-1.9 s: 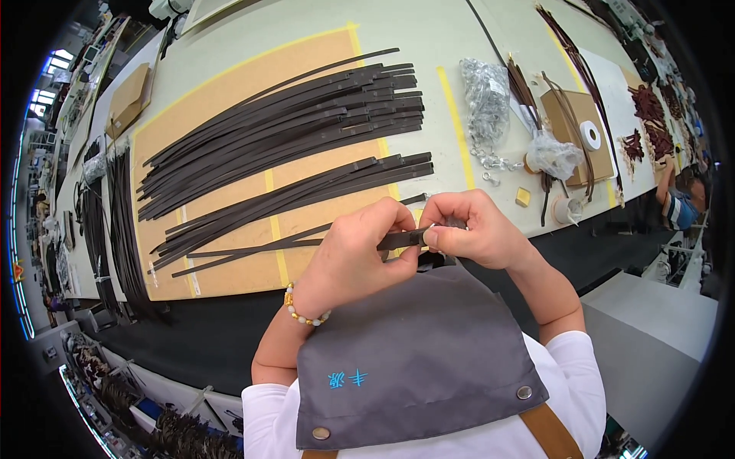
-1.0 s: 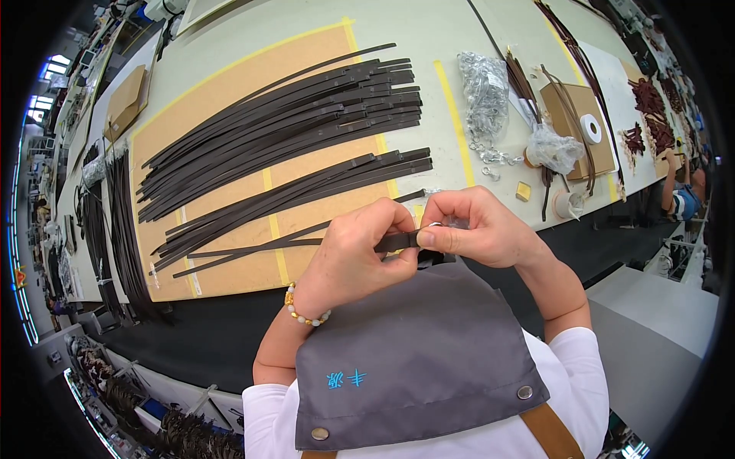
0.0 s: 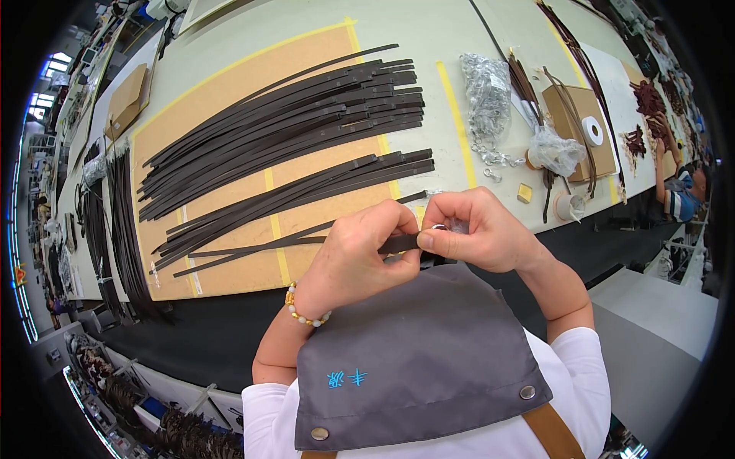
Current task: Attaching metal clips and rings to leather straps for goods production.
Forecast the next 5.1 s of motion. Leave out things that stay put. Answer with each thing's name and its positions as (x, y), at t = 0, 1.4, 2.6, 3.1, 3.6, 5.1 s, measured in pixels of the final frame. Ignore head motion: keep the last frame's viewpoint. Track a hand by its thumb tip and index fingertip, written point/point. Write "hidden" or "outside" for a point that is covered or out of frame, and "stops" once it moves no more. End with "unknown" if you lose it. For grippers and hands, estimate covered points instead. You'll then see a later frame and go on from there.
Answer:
dark brown leather strap: (310, 240) (309, 223) (304, 234) (312, 227) (308, 236) (309, 229)
plastic-wrapped metal clip with ring: (448, 226) (446, 238) (446, 235) (446, 231) (449, 219) (453, 204)
left hand: (413, 248)/(406, 231) (409, 259)/(412, 246) (381, 249)/(399, 225) (415, 253)/(399, 258) (395, 247)/(398, 249) (418, 240)/(412, 233)
right hand: (423, 242)/(434, 243) (421, 254)/(423, 254) (429, 256)/(431, 256) (427, 251)/(430, 247) (431, 235)/(436, 236) (449, 223)/(435, 208)

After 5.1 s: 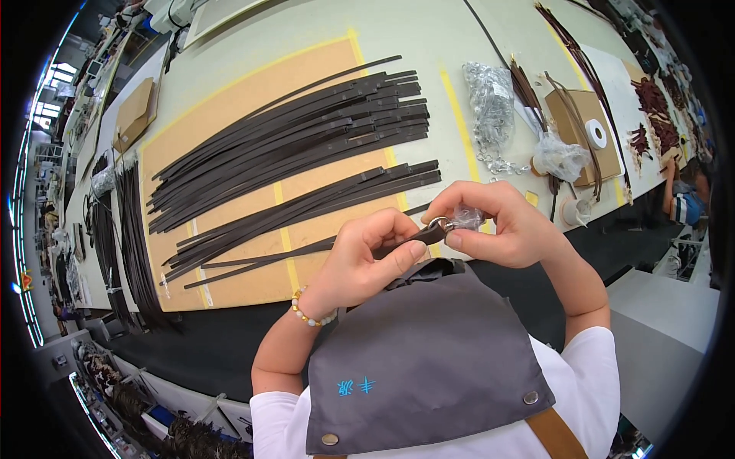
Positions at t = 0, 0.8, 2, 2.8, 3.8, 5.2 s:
dark brown leather strap: (319, 248) (310, 293) (349, 266) (353, 264) (353, 266) (342, 276)
plastic-wrapped metal clip with ring: (457, 220) (482, 129) (477, 177) (475, 198) (482, 203) (476, 227)
left hand: (424, 256)/(419, 249) (449, 196)/(456, 192) (448, 237)/(459, 240) (442, 226)/(447, 238) (437, 239)/(455, 254) (440, 254)/(442, 240)
right hand: (454, 239)/(440, 225) (447, 148)/(469, 154) (461, 197)/(459, 196) (462, 211)/(465, 201) (465, 228)/(462, 209) (462, 249)/(462, 233)

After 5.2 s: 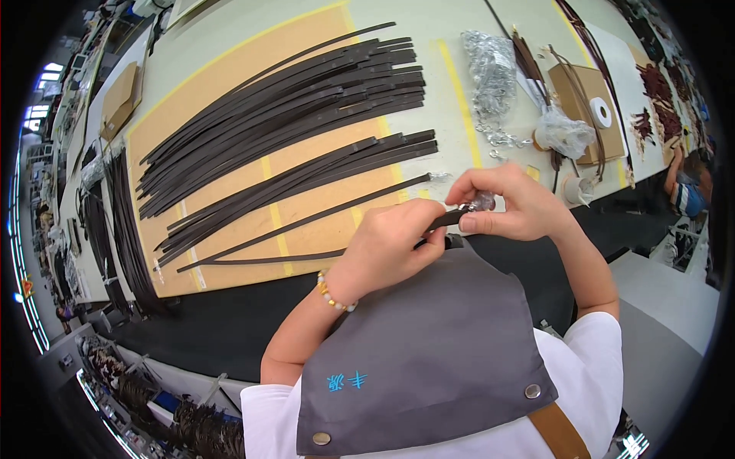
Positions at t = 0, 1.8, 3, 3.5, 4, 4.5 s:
dark brown leather strap: (333, 254) (268, 248) stops
plastic-wrapped metal clip with ring: (480, 203) (438, 184) stops
dark brown leather strap: hidden (243, 186) (185, 245) (260, 235) (274, 248) (276, 248)
plastic-wrapped metal clip with ring: hidden (463, 177) (371, 142) (418, 189) (411, 231) (423, 249)
left hand: (439, 231)/(442, 216) (297, 139)/(294, 130) (244, 194)/(227, 175) (382, 206)/(376, 182) (395, 243)/(393, 224) (404, 258)/(406, 246)
right hand: (465, 226)/(464, 209) (463, 169)/(459, 171) (373, 139)/(370, 138) (436, 179)/(425, 173) (432, 220)/(414, 209) (434, 254)/(414, 236)

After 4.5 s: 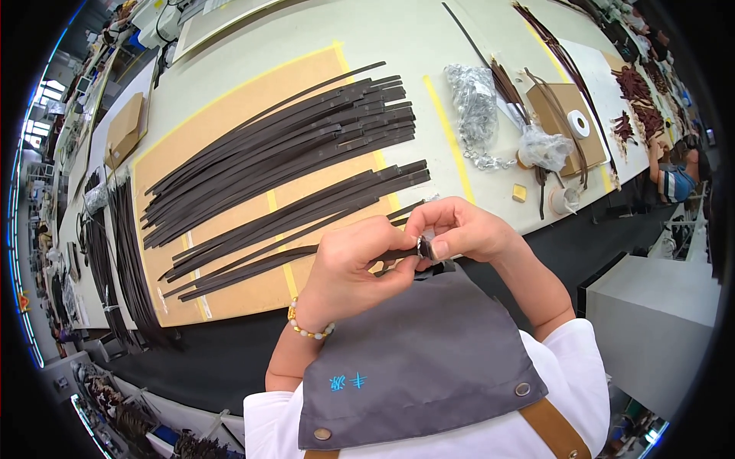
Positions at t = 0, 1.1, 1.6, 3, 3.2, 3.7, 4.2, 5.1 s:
dark brown leather strap: (299, 252) (307, 246) (309, 245) (311, 243) (314, 233) (314, 227) (312, 238) (310, 243)
plastic-wrapped metal clip with ring: (423, 246) (441, 223) (443, 224) (444, 230) (443, 232) (441, 233) (443, 234) (454, 266)
left hand: (407, 256)/(408, 244) (406, 247)/(402, 232) (408, 249)/(405, 233) (413, 255)/(409, 238) (408, 256)/(409, 243) (406, 256)/(410, 244) (387, 262)/(402, 227) (377, 255)/(398, 227)
right hand: (432, 247)/(414, 238) (421, 242)/(427, 241) (421, 243)/(429, 242) (420, 251)/(427, 247) (421, 253)/(429, 250) (417, 255)/(424, 251) (417, 255)/(425, 254) (419, 256)/(424, 264)

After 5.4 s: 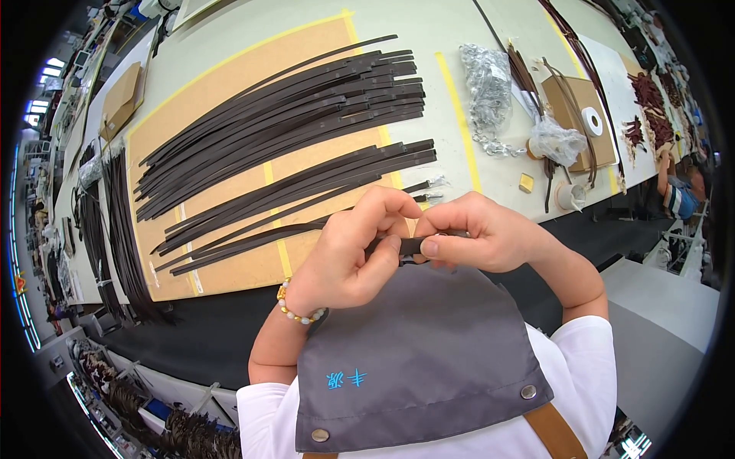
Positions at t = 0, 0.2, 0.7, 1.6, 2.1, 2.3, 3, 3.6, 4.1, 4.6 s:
dark brown leather strap: (308, 226) (310, 228) (308, 227) (316, 212) (319, 207) (309, 219) (287, 256) (293, 263) (304, 257) (307, 248)
plastic-wrapped metal clip with ring: (452, 252) (451, 244) (451, 227) (443, 240) (442, 243) (454, 253) (467, 199) (463, 198) (458, 195) (451, 188)
left hand: (381, 239)/(407, 215) (389, 240)/(414, 217) (392, 236)/(407, 217) (420, 254)/(415, 249) (425, 252)/(420, 246) (438, 254)/(433, 239) (433, 231)/(431, 233) (437, 223)/(435, 232) (428, 220)/(428, 228) (421, 204)/(420, 210)
right hand: (425, 253)/(423, 262) (424, 251)/(425, 257) (429, 252)/(439, 252) (448, 251)/(451, 235) (448, 247)/(447, 233) (460, 242)/(459, 235) (458, 220)/(463, 218) (459, 212)/(460, 209) (452, 208)/(455, 206) (440, 194)/(440, 195)

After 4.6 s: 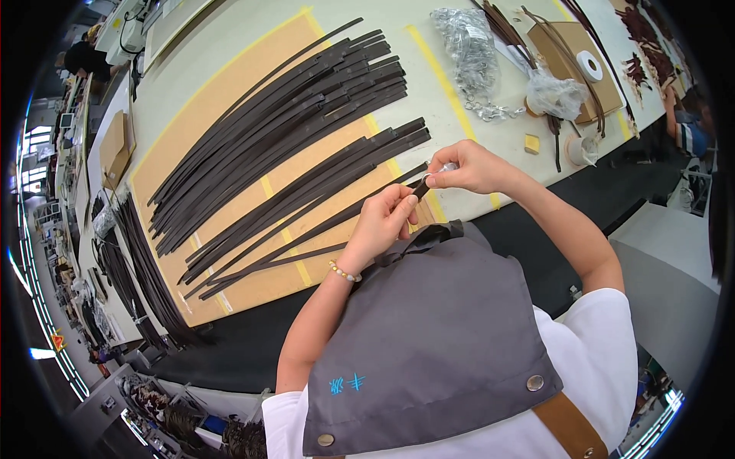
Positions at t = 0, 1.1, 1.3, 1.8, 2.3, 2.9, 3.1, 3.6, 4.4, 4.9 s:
dark brown leather strap: (322, 251) (328, 254) (328, 253) (317, 252) (310, 237) (293, 248) stops
dark brown leather strap: (279, 227) (279, 227) (279, 227) (279, 227) (279, 227) (282, 227) (277, 230) (247, 241) (279, 254) (281, 258)
plastic-wrapped metal clip with ring: hidden hidden hidden hidden hidden (494, 119) (469, 146) (396, 149) (405, 212) (399, 225)
left hand: (412, 196)/(414, 202) (410, 192)/(409, 197) (408, 191)/(407, 196) (378, 209)/(373, 205) (360, 208)/(357, 208) (350, 187)/(345, 180) (350, 189)/(347, 186) (369, 170)/(365, 149) (388, 220)/(380, 197) (386, 228)/(375, 211)
right hand: (430, 182)/(433, 181) (430, 183)/(426, 176) (428, 180)/(423, 170) (436, 175)/(436, 172) (435, 175)/(440, 170) (493, 129)/(495, 122) (471, 149)/(469, 145) (408, 139)/(403, 141) (415, 192)/(407, 199) (422, 221)/(405, 208)

